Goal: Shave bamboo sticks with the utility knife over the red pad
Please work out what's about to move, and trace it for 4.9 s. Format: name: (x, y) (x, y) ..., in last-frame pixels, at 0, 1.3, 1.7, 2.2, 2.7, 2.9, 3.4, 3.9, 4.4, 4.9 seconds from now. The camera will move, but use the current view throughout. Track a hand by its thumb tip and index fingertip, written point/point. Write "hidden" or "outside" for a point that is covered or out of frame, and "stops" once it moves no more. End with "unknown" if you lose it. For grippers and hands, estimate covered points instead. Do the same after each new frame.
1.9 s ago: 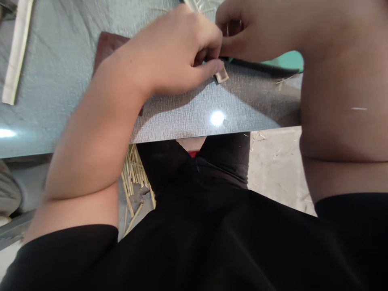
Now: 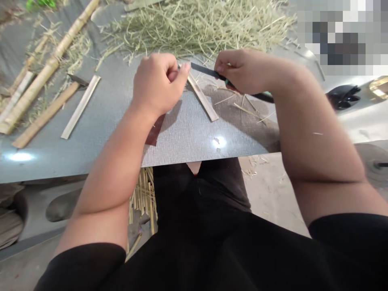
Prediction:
green and black utility knife: (229, 83) (222, 67) (225, 77) (217, 89) (274, 10) (266, 29) (214, 89) (270, 28) (217, 87) (261, 39)
split bamboo strip with green back: (198, 91) (194, 37) (198, 29) (195, 45) (215, 55) (198, 54) (189, 55) (211, 67) (199, 55) (211, 66)
left hand: (194, 69)/(171, 89) (195, 75)/(194, 92) (197, 82)/(195, 102) (198, 83)/(197, 105) (206, 94)/(204, 113) (201, 90)/(198, 107) (200, 90)/(198, 106) (207, 103)/(205, 121) (202, 92)/(201, 110) (208, 99)/(205, 119)
right hand: (223, 66)/(222, 77) (215, 71)/(216, 72) (212, 74)/(213, 79) (202, 87)/(220, 95) (261, 12)/(271, 43) (253, 17)/(257, 47) (210, 76)/(224, 96) (274, 11)/(274, 51) (215, 74)/(231, 92) (269, 22)/(268, 54)

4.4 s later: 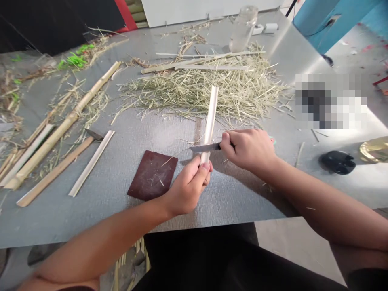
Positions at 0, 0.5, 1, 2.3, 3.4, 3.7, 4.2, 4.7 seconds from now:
green and black utility knife: (223, 145) (259, 106) (261, 120) (212, 122) (226, 111) (252, 89) (229, 101) (211, 120)
split bamboo strip with green back: (209, 133) (220, 142) (220, 141) (191, 117) (197, 130) (211, 139) (191, 114) (184, 133)
left hand: (212, 160)/(210, 173) (218, 169)/(214, 182) (210, 161)/(209, 173) (196, 133)/(194, 139) (201, 140)/(199, 151) (210, 147)/(205, 158) (194, 120)/(196, 130) (189, 135)/(188, 148)
right hand: (222, 136)/(236, 150) (265, 97)/(266, 116) (252, 112)/(246, 99) (207, 111)/(218, 128) (224, 98)/(229, 114) (251, 78)/(248, 99) (228, 84)/(229, 104) (205, 108)/(213, 121)

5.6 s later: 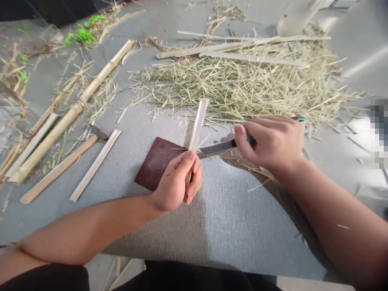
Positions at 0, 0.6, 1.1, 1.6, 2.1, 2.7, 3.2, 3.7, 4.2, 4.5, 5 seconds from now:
green and black utility knife: (242, 142) (238, 143) (236, 146) (238, 144) (234, 140) (273, 109) (227, 145) (228, 146) (222, 157) (240, 136) (228, 148)
split bamboo strip with green back: (195, 141) (201, 139) (201, 143) (204, 161) (203, 154) (199, 156) (194, 149) (204, 155) (202, 151) (204, 154) (195, 151)
left hand: (192, 148)/(194, 172) (200, 158)/(197, 177) (204, 161)/(197, 180) (207, 172)/(202, 193) (200, 164)/(199, 182) (202, 175)/(190, 190) (204, 166)/(199, 181) (214, 171)/(203, 183) (212, 171)/(205, 182) (213, 172)/(207, 181) (205, 167)/(204, 175)
right hand: (237, 125)/(255, 142) (226, 133)/(242, 146) (228, 128)/(247, 141) (227, 135)/(243, 143) (218, 142)/(233, 140) (248, 107)/(252, 117) (219, 138)/(235, 148) (231, 129)/(246, 151) (216, 146)/(232, 163) (242, 119)/(257, 147) (224, 134)/(237, 154)

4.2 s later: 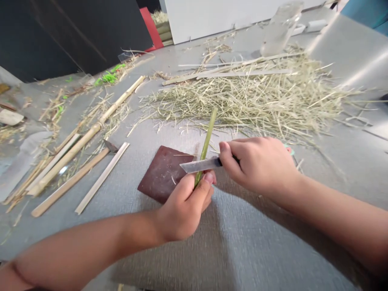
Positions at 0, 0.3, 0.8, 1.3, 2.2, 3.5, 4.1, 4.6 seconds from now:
green and black utility knife: (226, 160) (241, 137) (230, 149) (237, 151) (229, 144) (247, 125) (297, 98) (221, 158)
split bamboo strip with green back: (204, 154) (206, 157) (197, 155) (208, 157) (199, 157) (206, 162) stops
left hand: (215, 172)/(209, 187) (216, 174)/(212, 186) (207, 169)/(208, 180) (212, 177)/(212, 186) (208, 167)/(202, 182) (215, 169)/(197, 185) (213, 173)/(202, 185) (214, 173)/(206, 190)
right hand: (218, 147)/(238, 166) (239, 120)/(262, 146) (223, 135)/(241, 156) (234, 130)/(257, 154) (223, 127)/(241, 151) (250, 109)/(259, 136) (320, 57)/(306, 117) (220, 138)/(234, 161)

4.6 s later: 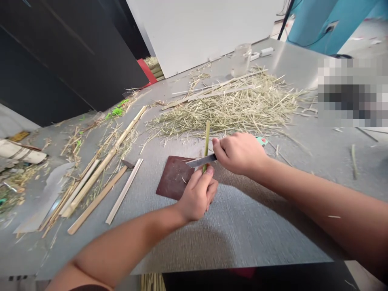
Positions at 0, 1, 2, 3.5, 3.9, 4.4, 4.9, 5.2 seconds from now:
green and black utility knife: (218, 156) (218, 156) (250, 113) (216, 159) (234, 128) (236, 125) (232, 123) (243, 145)
split bamboo strip with green back: (205, 160) (203, 162) (204, 162) (204, 166) (210, 168) (200, 163) (204, 163) (208, 164)
left hand: (214, 166)/(211, 181) (214, 168)/(211, 179) (214, 166)/(209, 181) (213, 170)/(208, 189) (220, 172)/(212, 192) (213, 165)/(209, 180) (215, 167)/(212, 183) (218, 169)/(215, 190)
right hand: (214, 140)/(229, 157) (212, 141)/(228, 158) (254, 98)/(258, 121) (213, 148)/(225, 160) (232, 116)/(240, 136) (218, 125)/(225, 126) (223, 130)/(227, 128) (230, 151)/(241, 147)

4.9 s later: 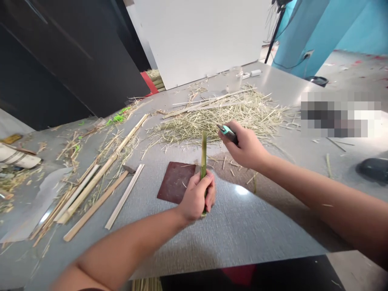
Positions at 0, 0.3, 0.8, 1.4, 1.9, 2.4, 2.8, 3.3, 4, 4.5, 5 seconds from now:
green and black utility knife: (228, 133) (237, 152) (231, 165) (238, 153) (249, 131) (230, 169) (242, 142) (233, 159) (243, 141) (242, 137) (233, 156)
split bamboo strip with green back: (204, 168) (207, 169) (212, 168) (208, 170) (222, 176) (208, 172) (215, 174) (208, 170) (210, 170) (214, 175) (211, 171)
left hand: (213, 171)/(211, 186) (216, 173)/(213, 193) (219, 176)/(214, 195) (216, 173)/(213, 192) (226, 184)/(218, 202) (217, 177)/(214, 197) (223, 179)/(217, 199) (215, 173)/(214, 192) (216, 174)/(213, 193) (224, 183)/(217, 201) (219, 176)/(213, 193)
right hand: (220, 138)/(223, 137) (226, 158)/(236, 154) (221, 172)/(235, 166) (225, 157)/(237, 156) (234, 131)/(251, 141) (217, 173)/(234, 172) (225, 146)/(244, 151) (220, 162)/(237, 162) (230, 140)/(246, 147) (228, 137)/(245, 144) (218, 161)/(239, 160)

